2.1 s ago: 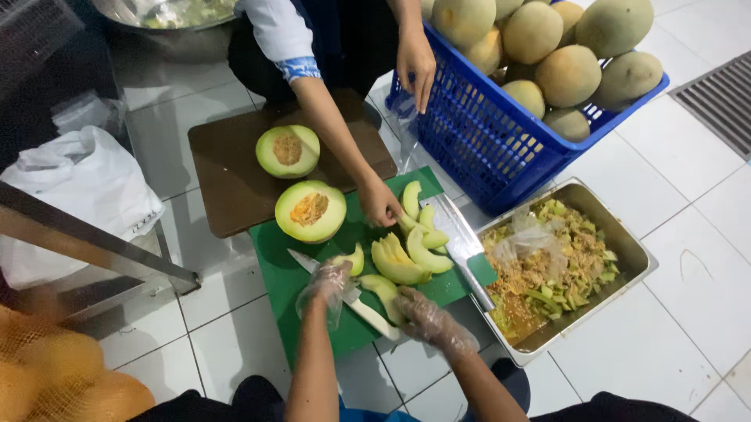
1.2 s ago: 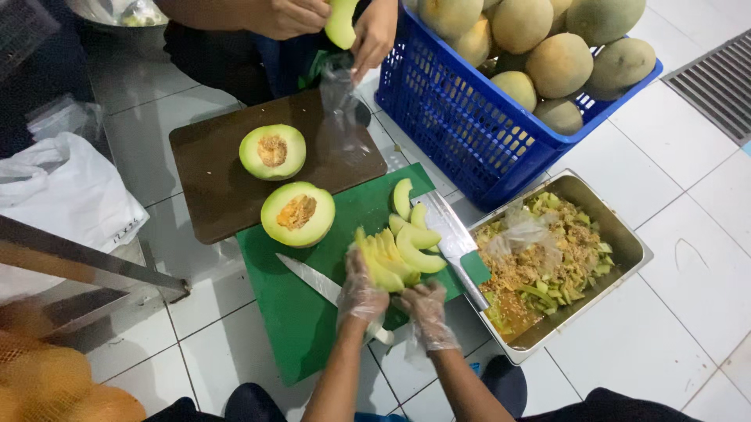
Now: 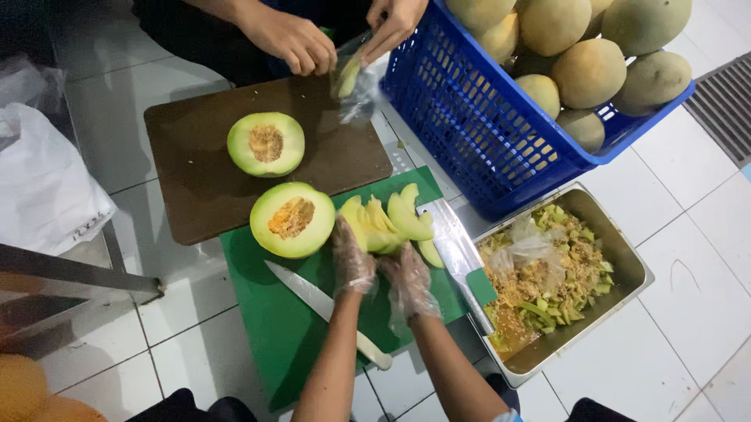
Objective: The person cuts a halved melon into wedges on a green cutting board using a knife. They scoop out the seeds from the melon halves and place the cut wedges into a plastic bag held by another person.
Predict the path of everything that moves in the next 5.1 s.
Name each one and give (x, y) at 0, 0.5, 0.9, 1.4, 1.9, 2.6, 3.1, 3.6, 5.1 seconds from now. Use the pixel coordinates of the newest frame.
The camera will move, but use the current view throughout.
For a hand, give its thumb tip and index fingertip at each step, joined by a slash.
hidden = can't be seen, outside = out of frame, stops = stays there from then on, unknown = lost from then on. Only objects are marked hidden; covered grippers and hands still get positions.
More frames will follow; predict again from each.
white-handled knife: (323, 307) (323, 307) (323, 307) (376, 288) (385, 286) (388, 301) (347, 309) (340, 305) (319, 284)
melon half, later a quarter wedge: (292, 219) (292, 219) (292, 219) (297, 221) (313, 228) (320, 290) (328, 296) (325, 296) (341, 287)
left hand: (367, 252)/(341, 216) (360, 249)/(331, 215) (344, 254)/(344, 264) (270, 237)/(253, 224) (301, 231)/(272, 202) (310, 293)/(283, 270) (309, 284)/(288, 269) (291, 273)/(281, 270) (288, 284)/(257, 285)
right hand: (409, 243)/(397, 237) (419, 269)/(422, 261) (383, 311)/(387, 298) (394, 339)/(405, 317) (402, 332)/(409, 307) (393, 354)/(398, 350) (361, 360)/(368, 356) (357, 358)/(368, 352) (342, 330)/(346, 307)

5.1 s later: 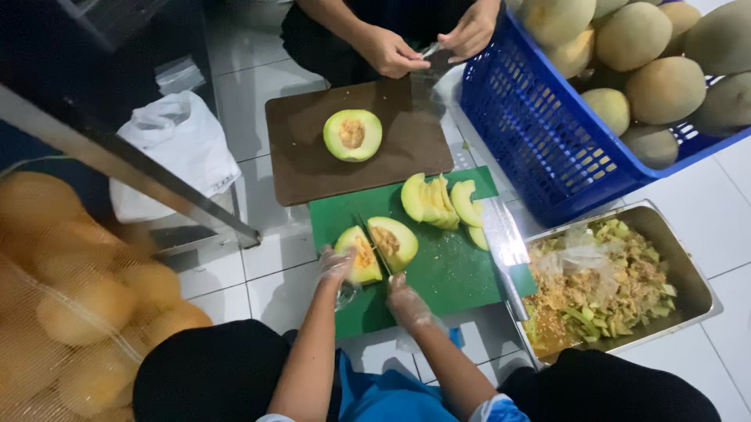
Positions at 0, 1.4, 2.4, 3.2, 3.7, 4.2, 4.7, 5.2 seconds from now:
white-handled knife: (379, 257) (430, 274) (410, 269) stops
melon half, later a quarter wedge: (393, 243) (393, 243) (497, 231) (706, 264) outside (718, 282) (692, 276) (709, 286)
left hand: (356, 247)/(330, 245) (354, 250)/(333, 236) (443, 211)/(477, 196) (617, 223)/(642, 225) (694, 244)/(660, 217) (649, 238)/(643, 237) (626, 231)/(620, 230) (636, 239)/(634, 241)
right hand: (395, 294)/(401, 277) (454, 287)/(462, 275) (524, 231)/(507, 227) (668, 270)/(682, 262) (695, 286)/(703, 274) (689, 282)/(688, 267) (668, 299)/(675, 293) (677, 297)/(672, 298)

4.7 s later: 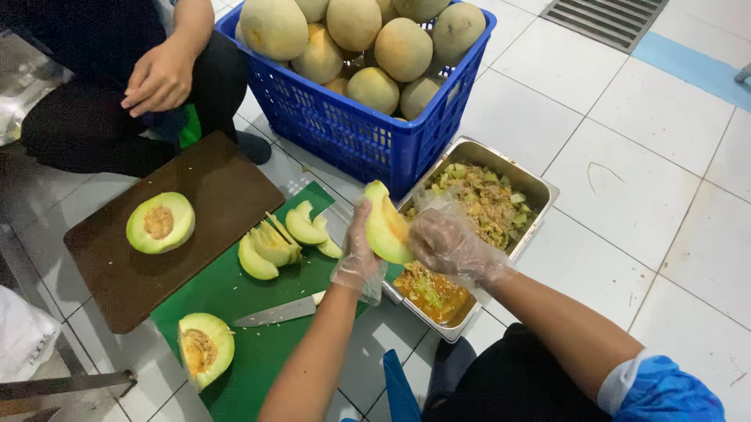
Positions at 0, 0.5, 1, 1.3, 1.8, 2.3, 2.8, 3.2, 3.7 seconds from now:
melon half, later a quarter wedge: (386, 224) (389, 228) (388, 221) (386, 219) (386, 225) (382, 222) (391, 233) (378, 232) (394, 239)
left hand: (362, 201)/(379, 196) (366, 206)/(385, 201) (368, 197)/(375, 185) (362, 195)/(378, 189) (357, 201)/(372, 192) (350, 205)/(365, 198) (371, 216)/(363, 195) (338, 218)/(354, 208) (356, 224)/(373, 210)
right hand: (411, 240)/(411, 233) (406, 238)/(407, 240) (413, 244)/(415, 245) (406, 245)/(403, 229) (407, 262)/(403, 227) (414, 234)/(412, 228) (418, 230)/(420, 232) stops

